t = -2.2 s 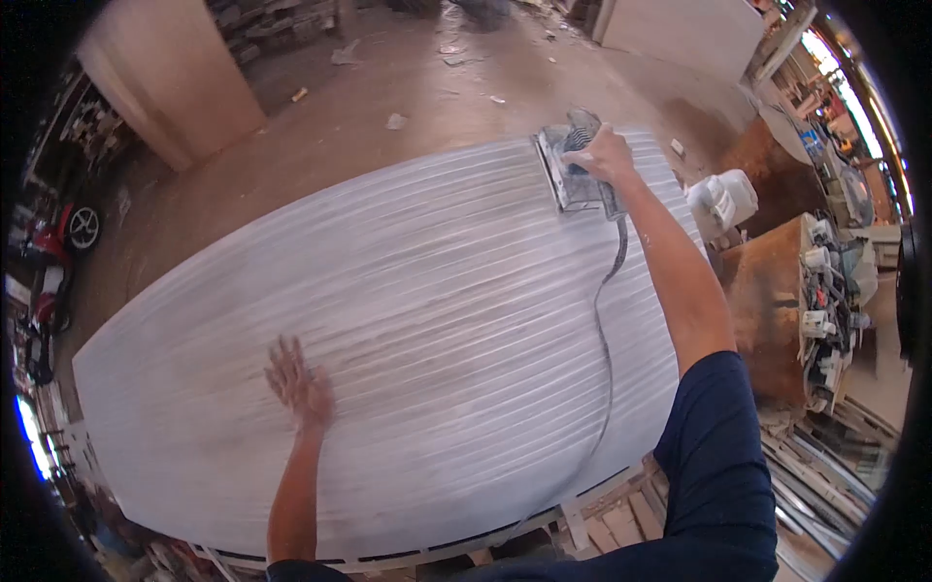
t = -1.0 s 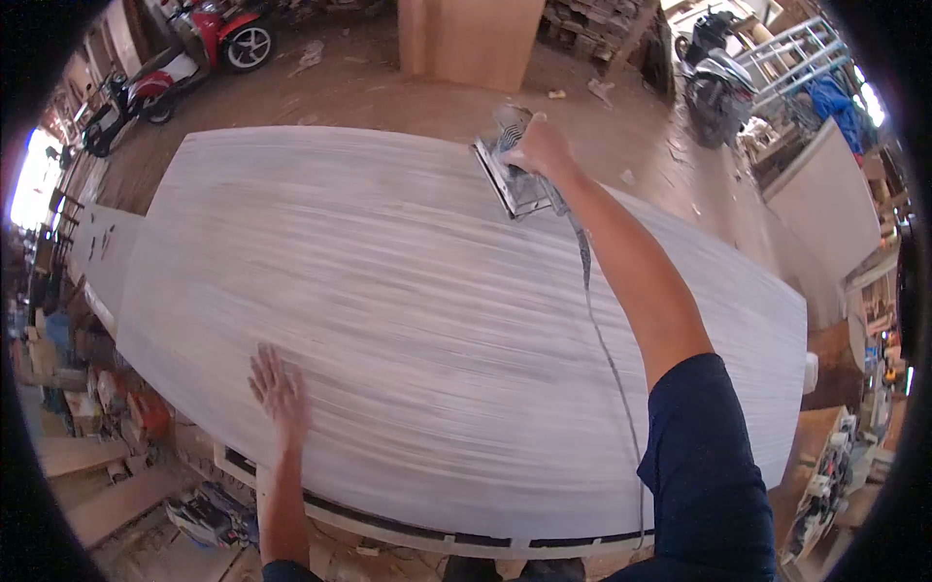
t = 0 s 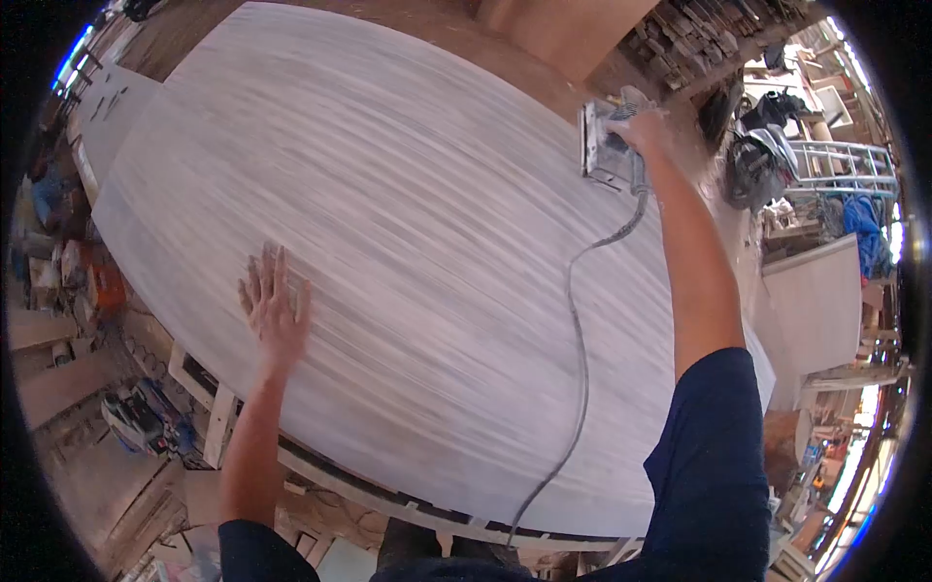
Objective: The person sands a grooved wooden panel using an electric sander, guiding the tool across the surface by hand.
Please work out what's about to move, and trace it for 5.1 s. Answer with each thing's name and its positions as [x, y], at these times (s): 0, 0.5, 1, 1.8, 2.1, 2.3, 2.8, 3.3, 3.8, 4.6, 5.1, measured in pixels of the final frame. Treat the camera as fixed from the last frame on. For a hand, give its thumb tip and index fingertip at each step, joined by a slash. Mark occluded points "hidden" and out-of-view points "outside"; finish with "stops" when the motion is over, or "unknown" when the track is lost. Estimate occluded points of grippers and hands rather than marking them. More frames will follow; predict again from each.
gray corded electric sander: [613, 138] [696, 245] [657, 211] [423, 96] [522, 141] [596, 173] [700, 286] [677, 288] [553, 155] [469, 153] [642, 265]
left hand: [304, 283]/[280, 248] [306, 283]/[283, 249] [308, 282]/[284, 246] [309, 291]/[282, 252] [312, 296]/[289, 257] [312, 294]/[289, 256] [310, 294]/[292, 257] [313, 293]/[296, 254] [316, 294]/[298, 252] [316, 299]/[299, 257] [316, 297]/[304, 260]
right hand: [605, 124]/[640, 123] [694, 232]/[715, 223] [653, 196]/[685, 193] [415, 99]/[452, 79] [515, 135]/[562, 117] [592, 166]/[638, 157] [704, 272]/[721, 280] [677, 276]/[707, 287] [549, 141]/[591, 141] [462, 144]/[523, 127] [658, 254]/[680, 254]

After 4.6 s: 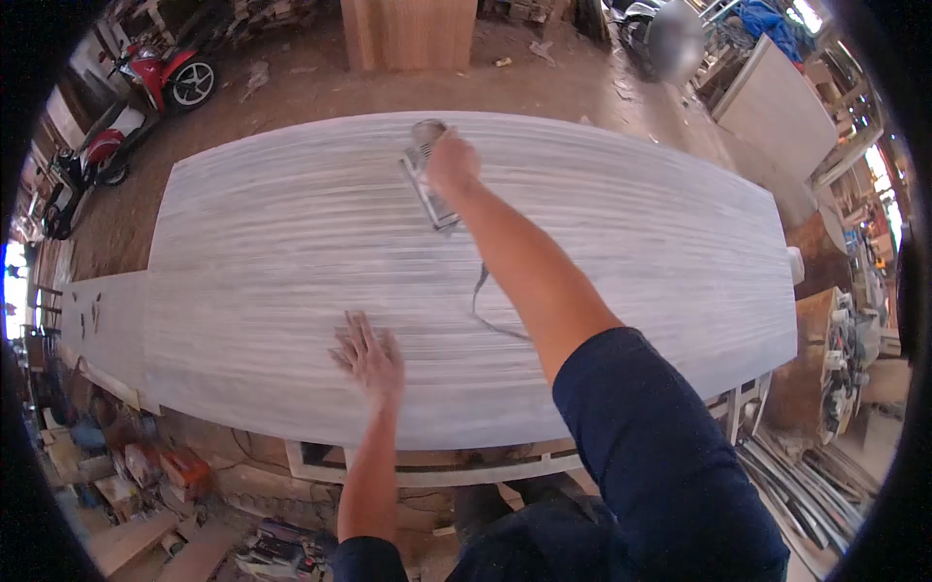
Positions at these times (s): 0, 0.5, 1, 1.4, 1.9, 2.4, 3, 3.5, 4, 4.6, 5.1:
gray corded electric sander: [430, 175] [593, 174] [681, 222] [608, 195] [453, 175] [340, 231] [542, 226] [677, 255] [671, 286] [527, 265] [354, 308]
left hand: [387, 332]/[358, 311] [386, 332]/[362, 311] [386, 330]/[361, 308] [385, 331]/[360, 308] [390, 331]/[362, 308] [387, 335]/[353, 318] [395, 344]/[363, 323] [394, 346]/[364, 325] [390, 346]/[362, 324] [397, 348]/[366, 324] [362, 317]/[357, 283]
right hand: [421, 171]/[453, 135] [598, 159]/[614, 148] [675, 210]/[704, 203] [599, 188]/[633, 170] [458, 163]/[475, 146] [347, 231]/[361, 203] [535, 230]/[577, 200] [676, 247]/[704, 238] [662, 280]/[698, 269] [516, 266]/[565, 237] [351, 337]/[375, 291]

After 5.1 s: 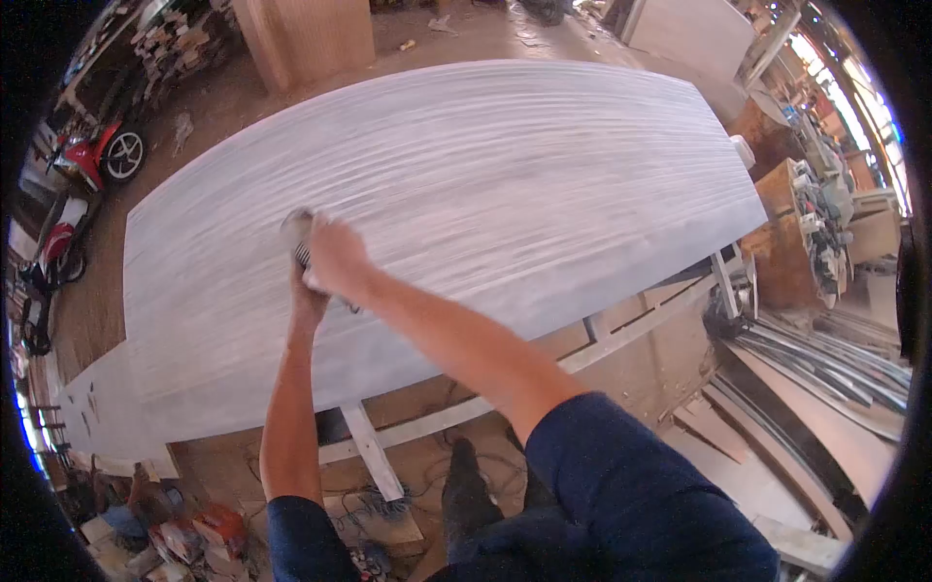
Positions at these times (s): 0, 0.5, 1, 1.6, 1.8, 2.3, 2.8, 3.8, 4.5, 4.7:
gray corded electric sander: [310, 250] [448, 209] [614, 166] [599, 195] [537, 207] [333, 282] [418, 306] [689, 213] [523, 238] [420, 275]
left hand: [320, 257]/[312, 238] [451, 234]/[426, 202] [607, 191]/[595, 156] [592, 225]/[575, 177] [534, 239]/[513, 188] [349, 297]/[320, 272] [417, 325]/[400, 305] [681, 235]/[670, 199] [530, 261]/[508, 235] [404, 280]/[400, 262]
right hand: [312, 270]/[324, 221] [465, 248]/[473, 256] [630, 190]/[627, 202] [616, 231]/[616, 241] [554, 250]/[557, 259] [348, 329]/[357, 302] [449, 363]/[453, 331] [700, 241]/[710, 230] [527, 256]/[551, 207] [424, 295]/[443, 233]

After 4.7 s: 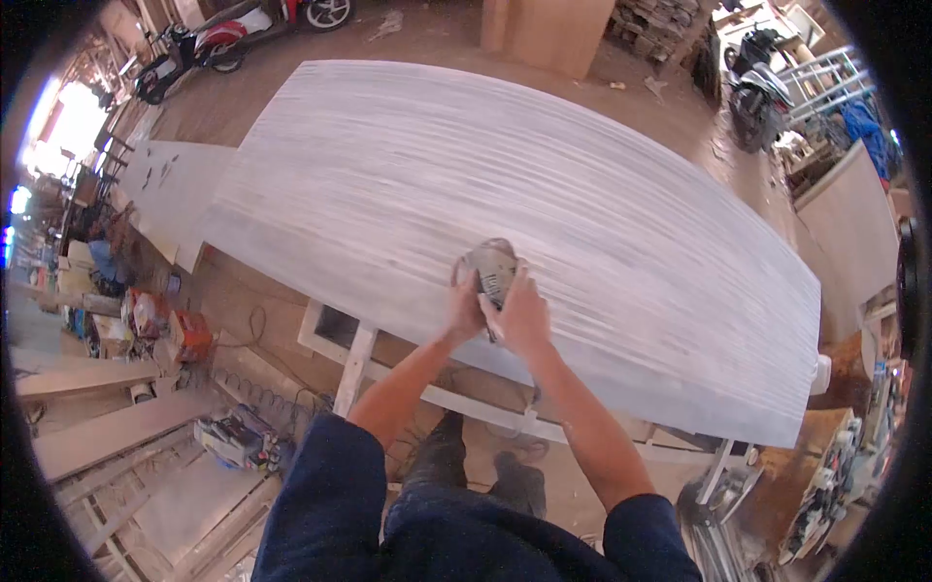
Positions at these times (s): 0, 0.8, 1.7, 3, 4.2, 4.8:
gray corded electric sander: [492, 276] [518, 289] [717, 363] [686, 313] [579, 236] [526, 200]
left hand: [479, 271]/[486, 257] [531, 297]/[505, 282] [584, 356]/[569, 342] [717, 398]/[709, 375] [670, 415]/[660, 390] [487, 290]/[458, 275]
right hand: [483, 292]/[530, 260] [541, 316]/[537, 259] [726, 384]/[734, 343] [693, 329]/[695, 279] [593, 254]/[592, 199] [544, 220]/[535, 166]

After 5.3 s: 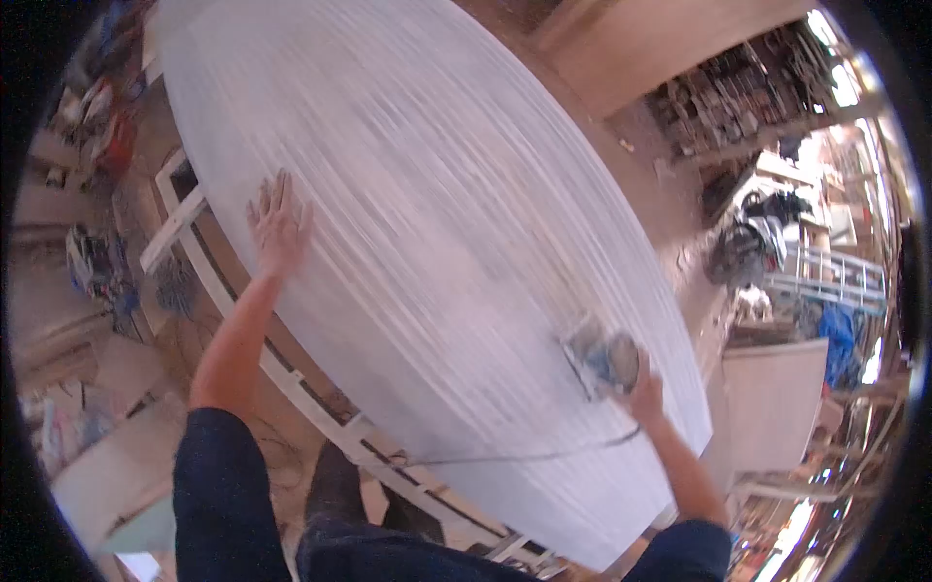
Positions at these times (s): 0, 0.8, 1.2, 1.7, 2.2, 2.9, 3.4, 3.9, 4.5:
gray corded electric sander: [603, 358] [502, 156] [410, 41] [552, 194] [653, 362] [520, 82] [539, 91] [663, 284] [628, 194]
left hand: [304, 204]/[282, 173] [314, 212]/[294, 176] [312, 209]/[293, 176] [314, 210]/[299, 175] [306, 205]/[291, 175] [316, 210]/[299, 178] [316, 217]/[302, 180] [313, 213]/[301, 180] [322, 216]/[308, 178]
right hand: [602, 390]/[640, 347] [505, 181]/[546, 137] [407, 46]/[431, 10] [558, 223]/[588, 171] [650, 387]/[681, 353] [520, 96]/[547, 59] [544, 110]/[566, 71] [664, 308]/[690, 272] [633, 212]/[657, 177]

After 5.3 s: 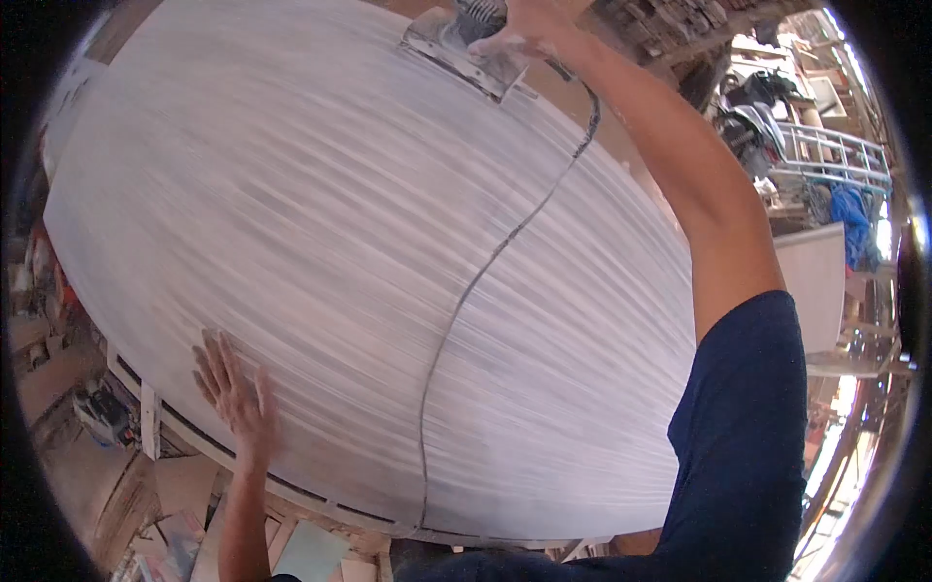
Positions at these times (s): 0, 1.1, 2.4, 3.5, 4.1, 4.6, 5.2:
gray corded electric sander: [469, 41] [647, 229] outside [715, 282] [622, 171] [380, 43] [641, 250]
left hand: [260, 370]/[222, 334] [183, 315]/[162, 288] [270, 355]/[226, 314] unknown
right hand: [478, 53]/outside [653, 250]/[684, 202] outside [712, 289]/[744, 269] [624, 189]/[662, 147] [361, 66]/[394, 34] [661, 281]/[671, 267]

